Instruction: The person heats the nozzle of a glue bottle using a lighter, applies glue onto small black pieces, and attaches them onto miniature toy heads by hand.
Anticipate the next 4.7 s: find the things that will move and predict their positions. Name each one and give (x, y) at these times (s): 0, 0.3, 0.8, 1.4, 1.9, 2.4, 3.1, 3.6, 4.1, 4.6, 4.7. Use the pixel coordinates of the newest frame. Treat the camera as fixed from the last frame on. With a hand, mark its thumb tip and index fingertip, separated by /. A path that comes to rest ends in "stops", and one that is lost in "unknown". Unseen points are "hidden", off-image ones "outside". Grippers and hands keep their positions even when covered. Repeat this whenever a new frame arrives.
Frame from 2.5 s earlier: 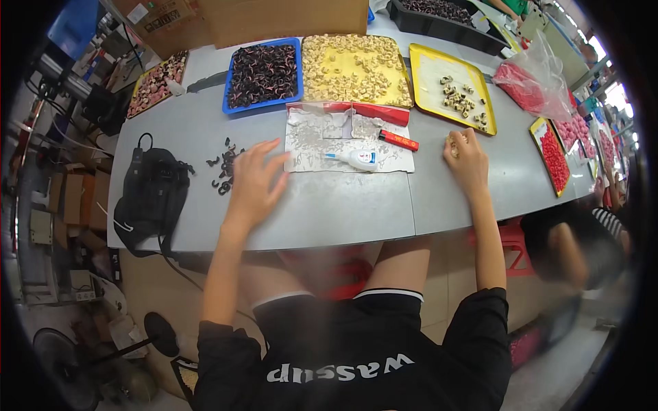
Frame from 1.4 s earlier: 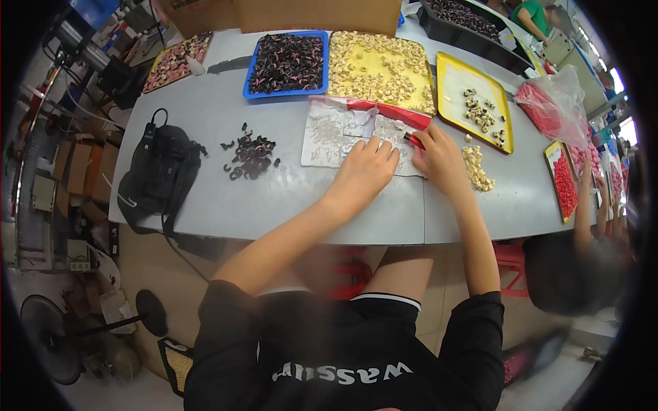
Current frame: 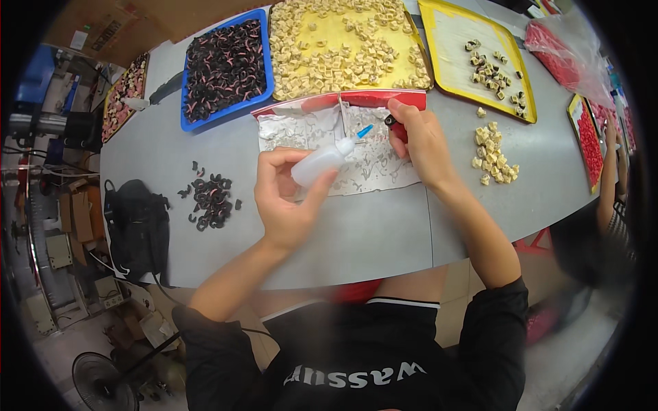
white glue bottle with blue nozzle: (321, 163) (324, 163) (324, 167) (325, 167) (326, 167) (325, 168) (301, 150) (308, 167) (300, 171) (302, 165) (303, 162)
red lighter: (398, 129) (395, 129) (400, 131) (402, 129) (403, 131) (402, 130) (382, 146) (369, 164) (348, 165) (355, 160) (357, 159)
right hand: (396, 100)/(404, 147) (395, 101)/(403, 150) (400, 100)/(407, 147) (402, 98)/(409, 149) (402, 102)/(405, 153) (398, 98)/(407, 150) (392, 110)/(371, 172) (360, 160)/(344, 187) (345, 164)/(339, 191) (352, 154)/(352, 191) (354, 157)/(354, 190)

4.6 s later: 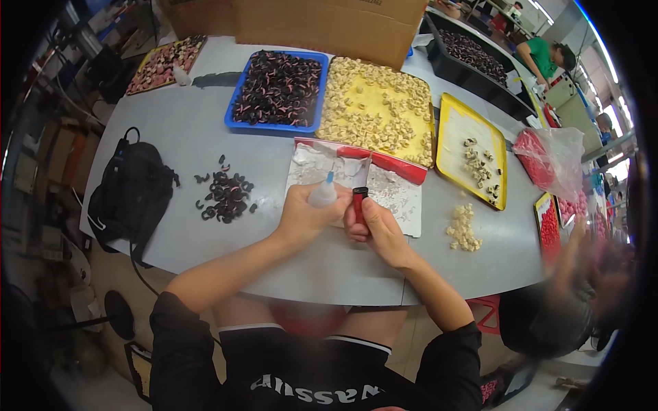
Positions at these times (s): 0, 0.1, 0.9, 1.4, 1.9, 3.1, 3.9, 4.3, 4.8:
white glue bottle with blue nozzle: (323, 194) (324, 192) (331, 190) (327, 189) (325, 192) (346, 204) (346, 208) (346, 208) (351, 212)
red lighter: (359, 206) (360, 206) (364, 201) (361, 199) (360, 199) (398, 196) (399, 195) (400, 195) (407, 193)
left hand: (346, 199)/(349, 201) (346, 198)/(349, 200) (354, 198)/(355, 189) (351, 198)/(351, 194) (350, 200)/(349, 196) (354, 209)/(341, 203) (356, 211)/(341, 205) (358, 213)/(341, 204) (363, 225)/(347, 209)
right hand: (368, 198)/(355, 227) (368, 200)/(356, 227) (372, 195)/(349, 207) (367, 198)/(341, 196) (363, 200)/(338, 189) (408, 173)/(397, 209) (408, 174)/(398, 210) (407, 174)/(398, 208) (419, 170)/(411, 206)

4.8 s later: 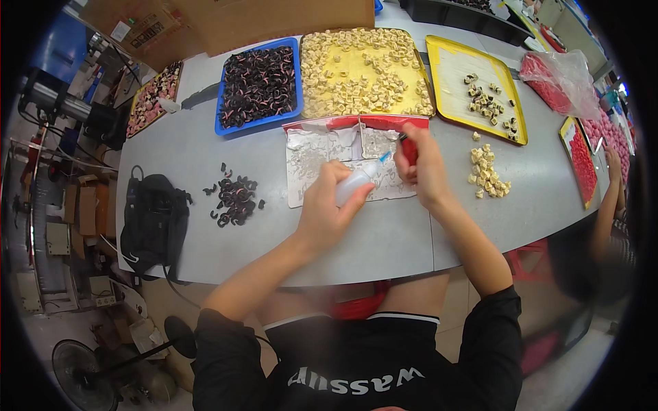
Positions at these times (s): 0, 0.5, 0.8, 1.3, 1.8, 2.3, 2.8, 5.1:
left hand: (371, 194)/(351, 181) (363, 184)/(341, 175) unknown
right hand: (414, 120)/(418, 161) (405, 119)/(413, 162) (401, 125)/(410, 168) (402, 126)/(409, 169) (402, 122)/(410, 169) stops

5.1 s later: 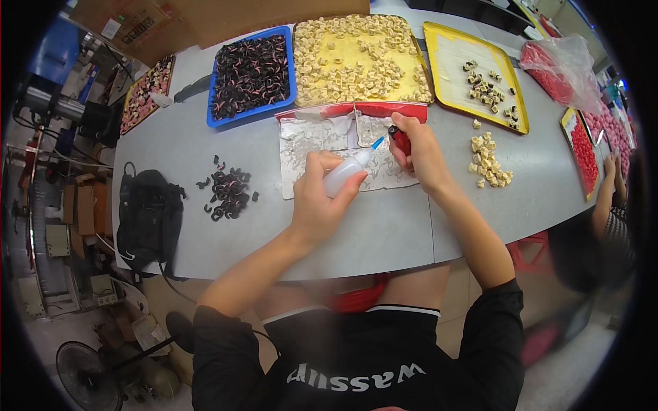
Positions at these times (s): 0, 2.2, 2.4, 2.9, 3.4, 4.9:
white glue bottle with blue nozzle: (344, 173) (320, 153) (330, 146) (386, 200) (416, 185) (411, 107)
red lighter: (401, 141) (464, 100) (448, 126) (461, 138) stops
left hand: (363, 176)/(338, 167) (330, 152)/(317, 148) (339, 161)/(324, 140) (381, 224)/(373, 191) (257, 175)/(242, 169) (330, 159)/(339, 135)
right hand: (400, 106)/(407, 157) (465, 105)/(463, 106) (463, 139)/(468, 113) (375, 214)/(376, 186) (419, 189)/(416, 171) (409, 113)/(410, 104)

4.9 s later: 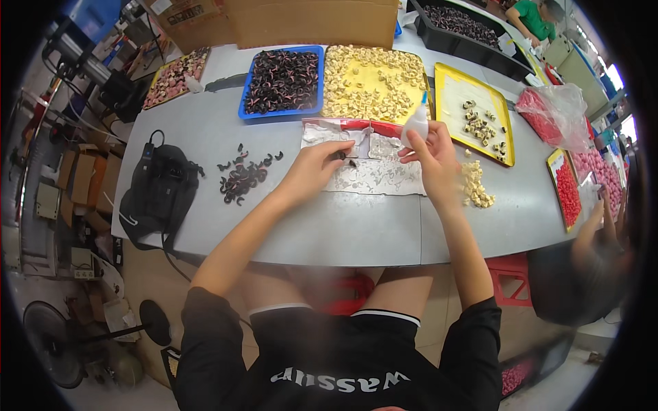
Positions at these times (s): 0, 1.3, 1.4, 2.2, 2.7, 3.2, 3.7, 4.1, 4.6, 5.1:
white glue bottle with blue nozzle: (415, 128) (406, 121) (407, 121) (427, 122) (425, 124) (425, 126) (417, 133) stops
small curved black piece: (338, 155) hidden hidden hidden (374, 181) (370, 172) stops
left hand: (341, 163)/(351, 145) (346, 172)/(351, 171) (348, 175)/(354, 173) (374, 185)/(375, 170) (374, 191)/(374, 176) (373, 184)/(371, 168) stops
right hand: (413, 132)/(415, 127) (411, 124)/(401, 116) (410, 124)/(401, 116) (429, 121)/(418, 112) (447, 113)/(422, 111) (445, 115)/(421, 119) (429, 123)/(411, 129) stops

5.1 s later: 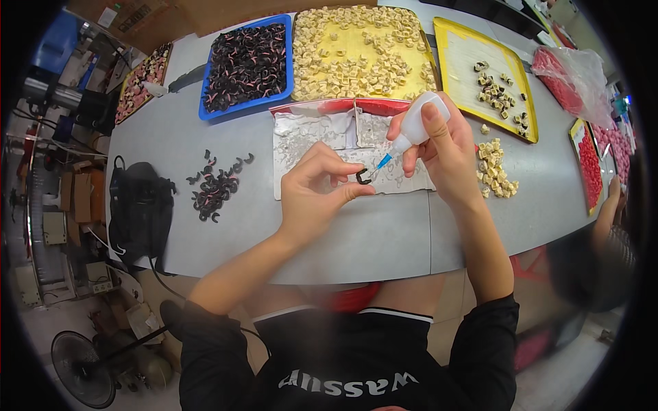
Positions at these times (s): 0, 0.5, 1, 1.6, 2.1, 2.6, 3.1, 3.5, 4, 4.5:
white glue bottle with blue nozzle: (422, 120) (419, 122) (420, 120) (431, 165) (416, 172) (416, 172) hidden hidden hidden hidden
small curved black piece: (362, 177) (366, 180) (363, 180) (330, 146) (344, 149) (349, 145) (332, 143) (339, 152) (348, 172) (361, 205)
cream miniature toy head: hidden hidden hidden hidden hidden (435, 81) (367, 135) (353, 151) (358, 173) (369, 206)
left hand: (370, 193)/(358, 171) (373, 197)/(362, 175) (369, 195)/(359, 177) (342, 158)/(335, 141) (352, 159)/(345, 144) (351, 158)/(342, 142) (342, 160)/(333, 136) (349, 171)/(340, 145) (357, 189)/(352, 161) (358, 207)/(359, 193)
right hand: (432, 103)/(411, 111) (430, 104)/(411, 114) (432, 102)/(413, 111) (424, 168)/(434, 150) (480, 133)/(489, 130) (432, 94)/(429, 77) (370, 139)/(365, 124) (358, 158)/(354, 143) (362, 175)/(365, 141) (372, 210)/(369, 157)

